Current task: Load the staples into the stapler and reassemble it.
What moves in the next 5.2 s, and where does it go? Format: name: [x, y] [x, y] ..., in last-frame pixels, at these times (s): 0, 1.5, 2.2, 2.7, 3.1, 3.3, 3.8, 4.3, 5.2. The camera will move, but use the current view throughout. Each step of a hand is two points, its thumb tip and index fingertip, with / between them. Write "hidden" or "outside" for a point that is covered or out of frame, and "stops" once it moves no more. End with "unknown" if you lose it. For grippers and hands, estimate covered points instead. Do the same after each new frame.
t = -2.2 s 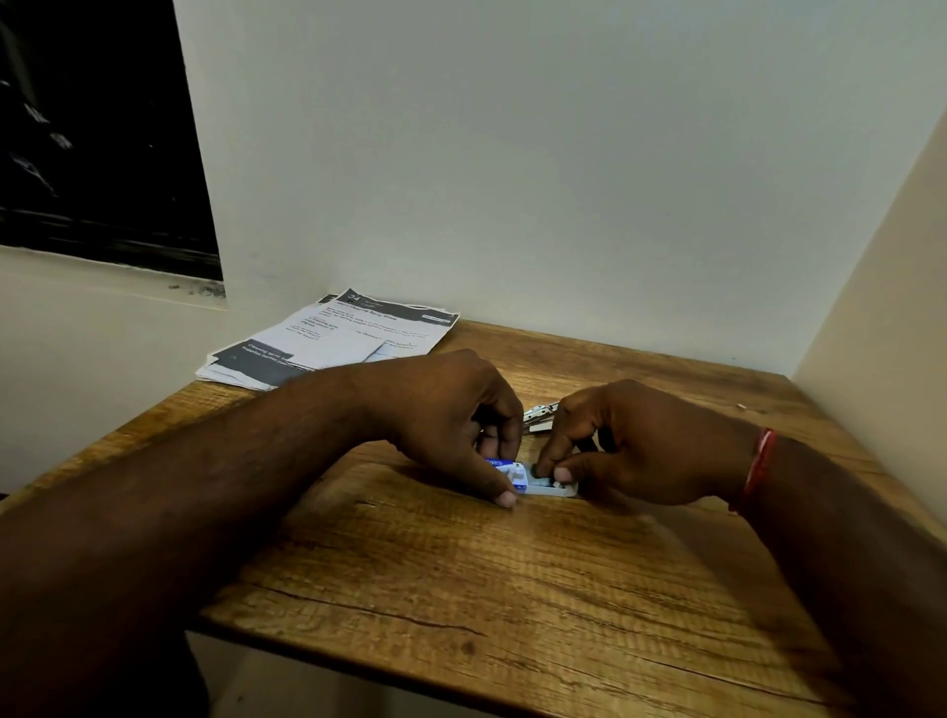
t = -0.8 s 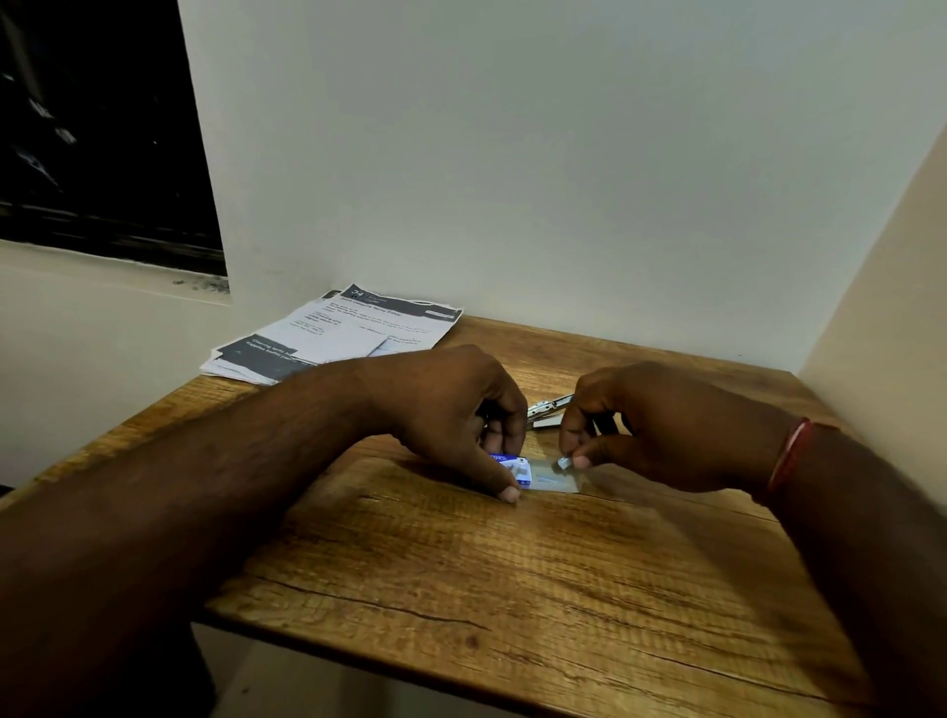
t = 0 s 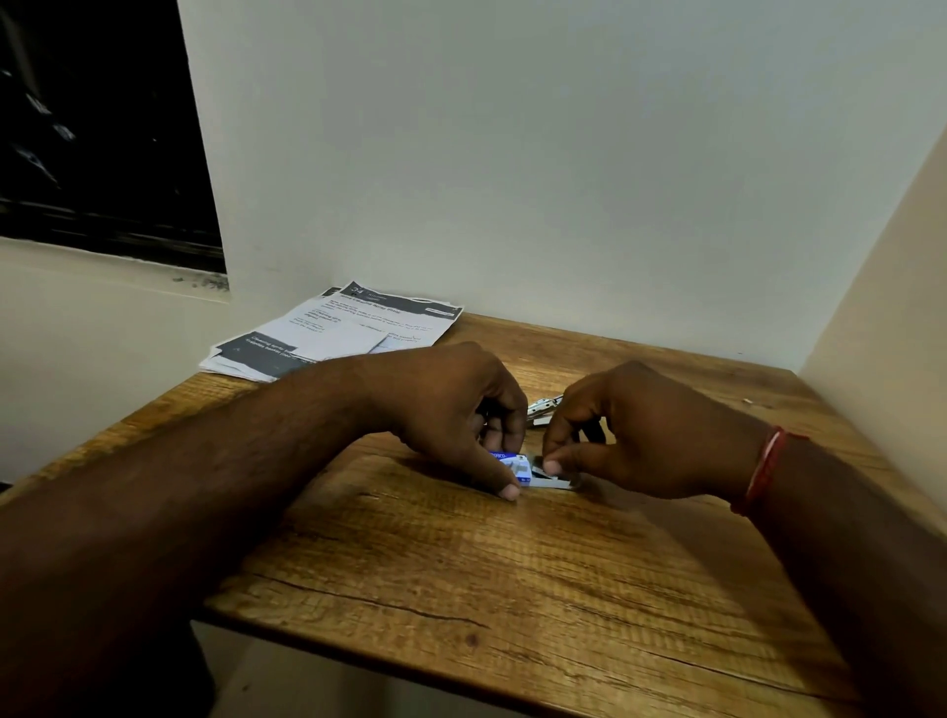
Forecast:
small blue staple box: [513, 469] [513, 469] [510, 467] [520, 469] [521, 468] [523, 467] [526, 465] [561, 468] hidden
left hand: [513, 485]/[505, 451] [512, 484]/[504, 449] [506, 479]/[499, 444] [515, 480]/[507, 446] [523, 482]/[512, 446] [524, 479]/[511, 446] [526, 480]/[512, 444] [527, 391]/[507, 370] [508, 385]/[480, 391]
right hand: [546, 466]/[553, 463] [558, 446]/[544, 447] [563, 466]/[554, 449] [558, 464]/[547, 452] [543, 463]/[537, 450] [548, 460]/[539, 445] [554, 481]/[538, 450] [584, 487]/[569, 449] [586, 424]/[581, 366]

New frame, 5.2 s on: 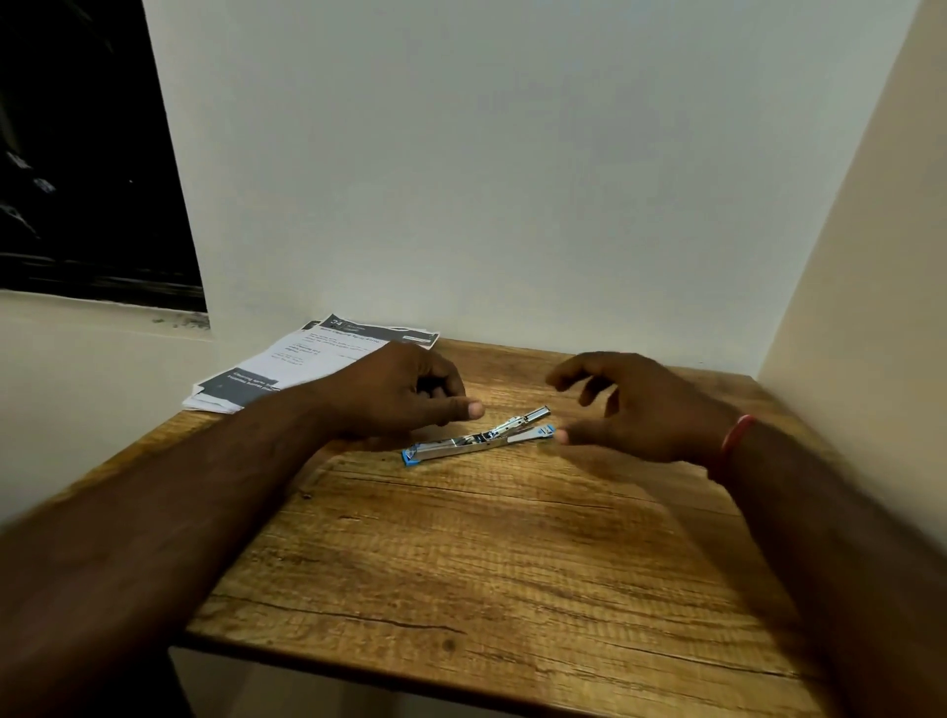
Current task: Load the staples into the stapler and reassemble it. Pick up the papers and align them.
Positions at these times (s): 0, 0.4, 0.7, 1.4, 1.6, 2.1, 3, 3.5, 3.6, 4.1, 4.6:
metal stapler with blue tips: [481, 440] [486, 438] [499, 439] [510, 434] [510, 434] [508, 430] [502, 425] [494, 437] stops
small folded white paper: [369, 375] [369, 375] [369, 375] [369, 375] [369, 375] [369, 375] [369, 375] [369, 375] [369, 375] [369, 375] [343, 357]
left hand: [481, 406]/[456, 412] [439, 474]/[437, 440] [448, 432]/[440, 424] [507, 406]/[492, 393] [506, 411]/[492, 401] [505, 413]/[489, 405] [480, 416]/[476, 404] [473, 422]/[458, 411] [440, 364]/[417, 362] [363, 383]/[293, 373] [339, 339]/[326, 346]
right hand: [556, 438]/[550, 384] [534, 435]/[530, 419] [538, 411]/[543, 408] [508, 406]/[507, 417] [507, 406]/[508, 417] [506, 406]/[522, 433] [509, 454]/[513, 431] [520, 448]/[520, 438] [522, 448]/[523, 438] [522, 441]/[528, 429] [523, 444]/[528, 430]

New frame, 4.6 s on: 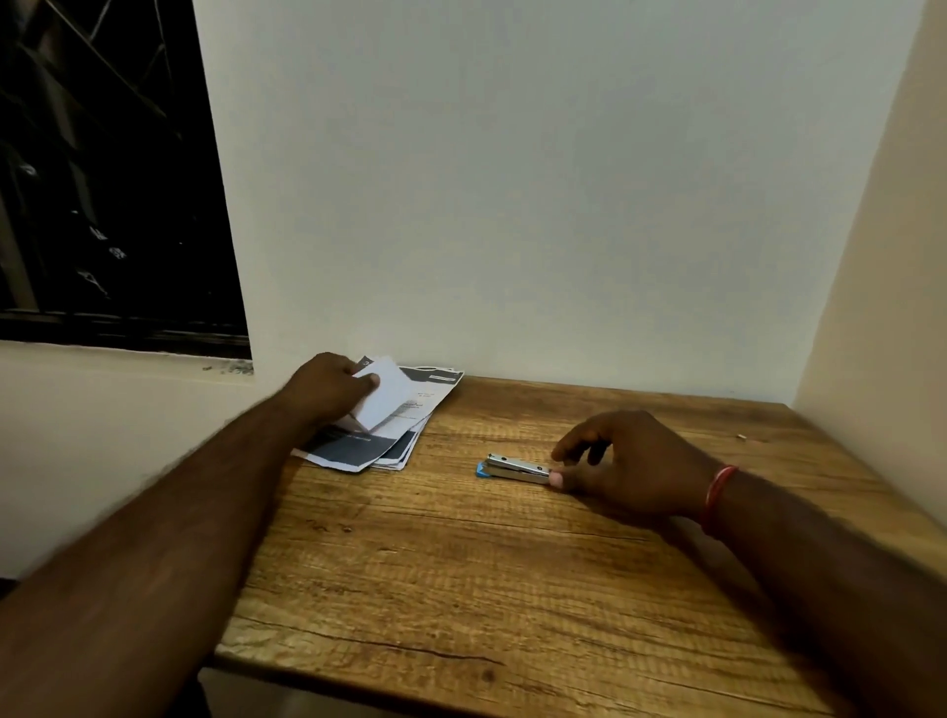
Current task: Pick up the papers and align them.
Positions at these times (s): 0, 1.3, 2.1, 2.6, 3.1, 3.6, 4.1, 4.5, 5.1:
metal stapler with blue tips: [524, 471] [527, 471] [525, 470] [526, 469] [559, 474] stops
small folded white paper: [380, 394] [469, 415] [469, 415] [469, 415] [469, 415] [469, 415] [469, 415] hidden hidden
printed paper sheets with dark bands: [419, 395] [405, 396] [403, 395] [420, 387] [389, 337] [550, 300] [551, 357] [554, 372] [560, 491]
left hand: [373, 378]/[362, 386] [420, 426]/[386, 410] [424, 425]/[369, 423] [400, 394]/[389, 405] [367, 294]/[372, 301] [561, 405]/[568, 379] [459, 327]/[417, 292] [462, 386]/[480, 362] [480, 401]/[504, 415]
right hand: [552, 474]/[556, 461] [551, 474]/[557, 460] [549, 474]/[554, 459] [549, 473]/[554, 458] [551, 428]/[557, 405] [566, 363]/[551, 348] [600, 363]/[594, 347] [609, 384]/[596, 357] [604, 402]/[596, 402]

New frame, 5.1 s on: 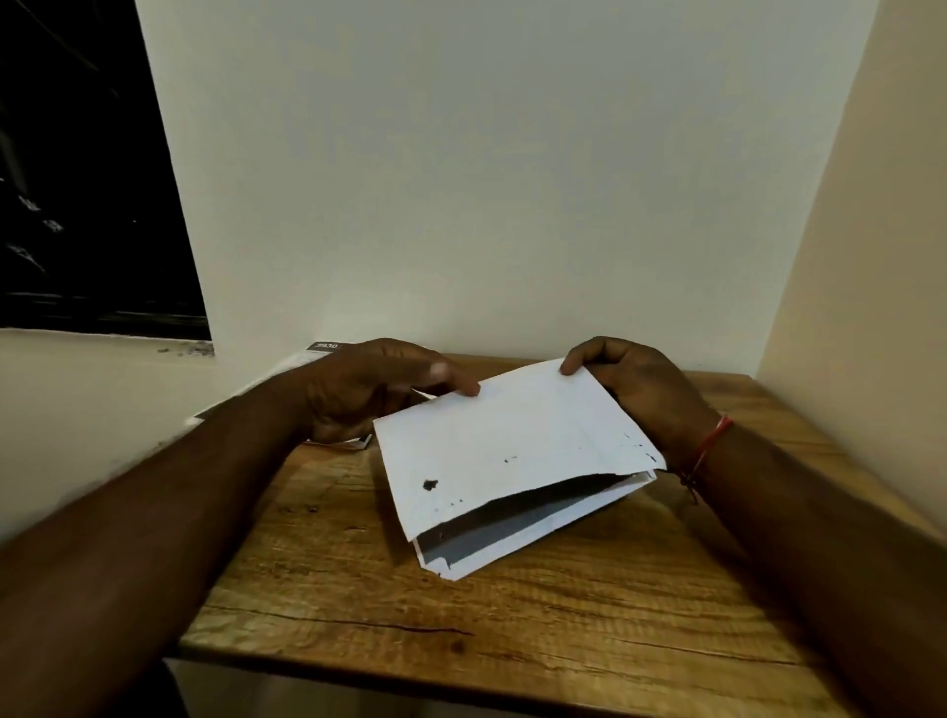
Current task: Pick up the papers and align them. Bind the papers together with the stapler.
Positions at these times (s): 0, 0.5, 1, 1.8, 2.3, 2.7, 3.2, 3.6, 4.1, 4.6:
metal stapler with blue tips: [525, 444] [525, 444] [525, 444] [503, 443] [435, 441] [569, 462] [558, 464] [517, 431] [536, 379] [555, 358]
printed paper sheets with dark bands: [511, 452] [482, 409] [432, 336] [423, 339] [424, 340] [426, 340] [431, 341] [435, 343] [461, 348] [481, 377]
left hand: [447, 375]/[473, 389] [459, 386]/[471, 354] [404, 330]/[404, 292] [399, 333]/[396, 297] [399, 336]/[396, 300] [403, 336]/[400, 301] [409, 335]/[405, 299] [414, 339]/[413, 297] [436, 350]/[442, 300] [457, 372]/[467, 318]
right hand: [573, 374]/[565, 374] [601, 342]/[581, 340] [526, 442]/[533, 412] [590, 442]/[590, 430] [516, 413]/[527, 403] [539, 392]/[534, 367] [593, 502]/[544, 444] [541, 442]/[540, 427] [553, 382]/[543, 374] [569, 369]/[556, 344]

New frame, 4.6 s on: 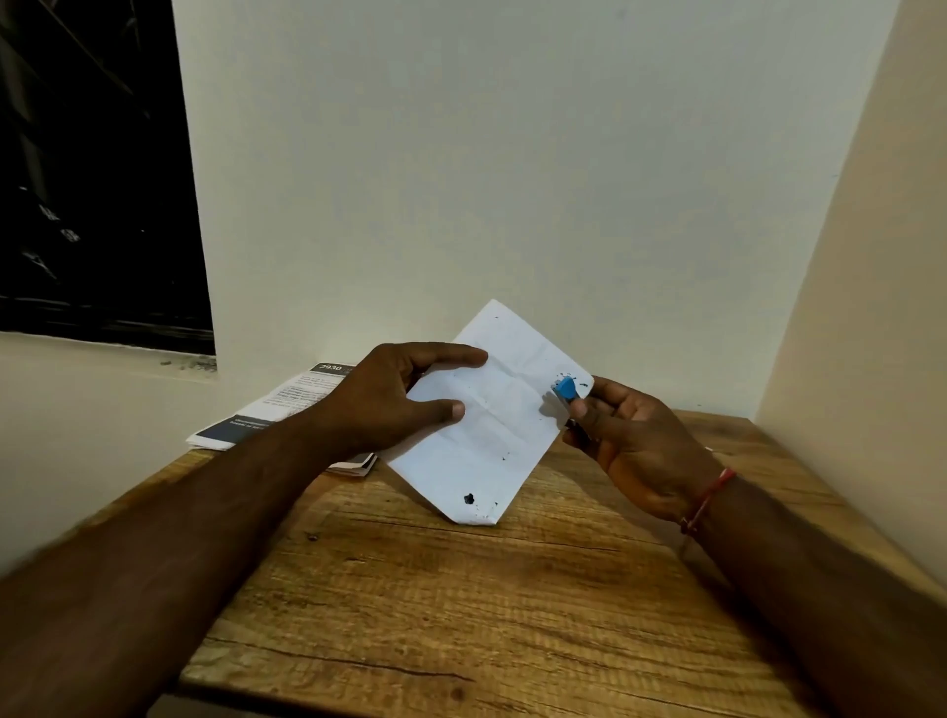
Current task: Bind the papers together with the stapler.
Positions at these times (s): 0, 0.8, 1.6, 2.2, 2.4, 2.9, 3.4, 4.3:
metal stapler with blue tips: [570, 403] [573, 398] [573, 393] [556, 414] [555, 413] [552, 406] [526, 424] [510, 428]
printed paper sheets with dark bands: [488, 412] [492, 413] [498, 417] [499, 401] [498, 402] [503, 406] [490, 392] [487, 384]
left hand: [465, 405]/[477, 352] [467, 410]/[482, 355] [468, 411]/[482, 357] [464, 398]/[475, 343] [464, 398]/[475, 343] [469, 402]/[478, 350] [464, 389]/[470, 335] [463, 382]/[465, 323]
right hand: [577, 408]/[563, 381] [582, 406]/[574, 413] [583, 401]/[580, 413] [567, 419]/[551, 420] [567, 418]/[553, 421] [563, 414]/[560, 417] [543, 435]/[523, 427] [530, 439]/[517, 436]

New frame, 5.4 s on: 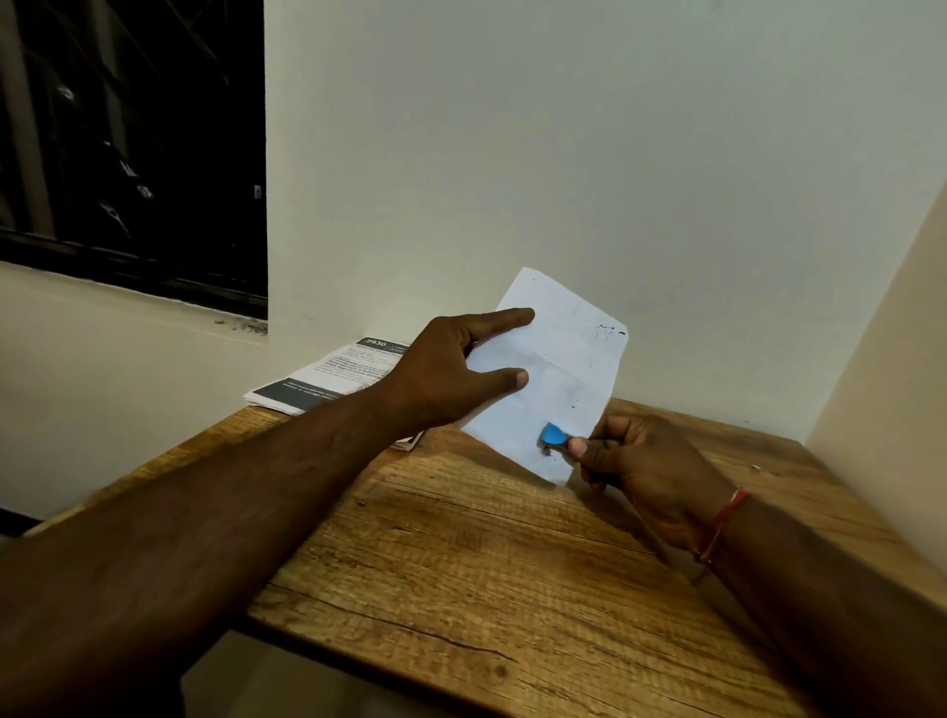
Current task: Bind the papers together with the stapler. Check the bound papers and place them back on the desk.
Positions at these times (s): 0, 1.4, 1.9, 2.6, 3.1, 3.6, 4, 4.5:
metal stapler with blue tips: [559, 440] [682, 473] stops
printed paper sheets with dark bands: [543, 375] [564, 388] [554, 381] [558, 379] [564, 392] stops
left hand: [523, 372]/[527, 309] [547, 373]/[557, 336] [558, 393]/[544, 302] [628, 377]/[591, 374] [615, 372]/[582, 383] [612, 363]/[574, 397] [621, 383]/[578, 399] [610, 364]/[573, 391]
right hand: [573, 448]/[569, 445] [612, 396]/[621, 372] [582, 415]/[608, 368] [567, 410]/[604, 332] [588, 416]/[615, 345] [593, 404]/[609, 356] [582, 416]/[606, 354] [598, 400]/[609, 358]

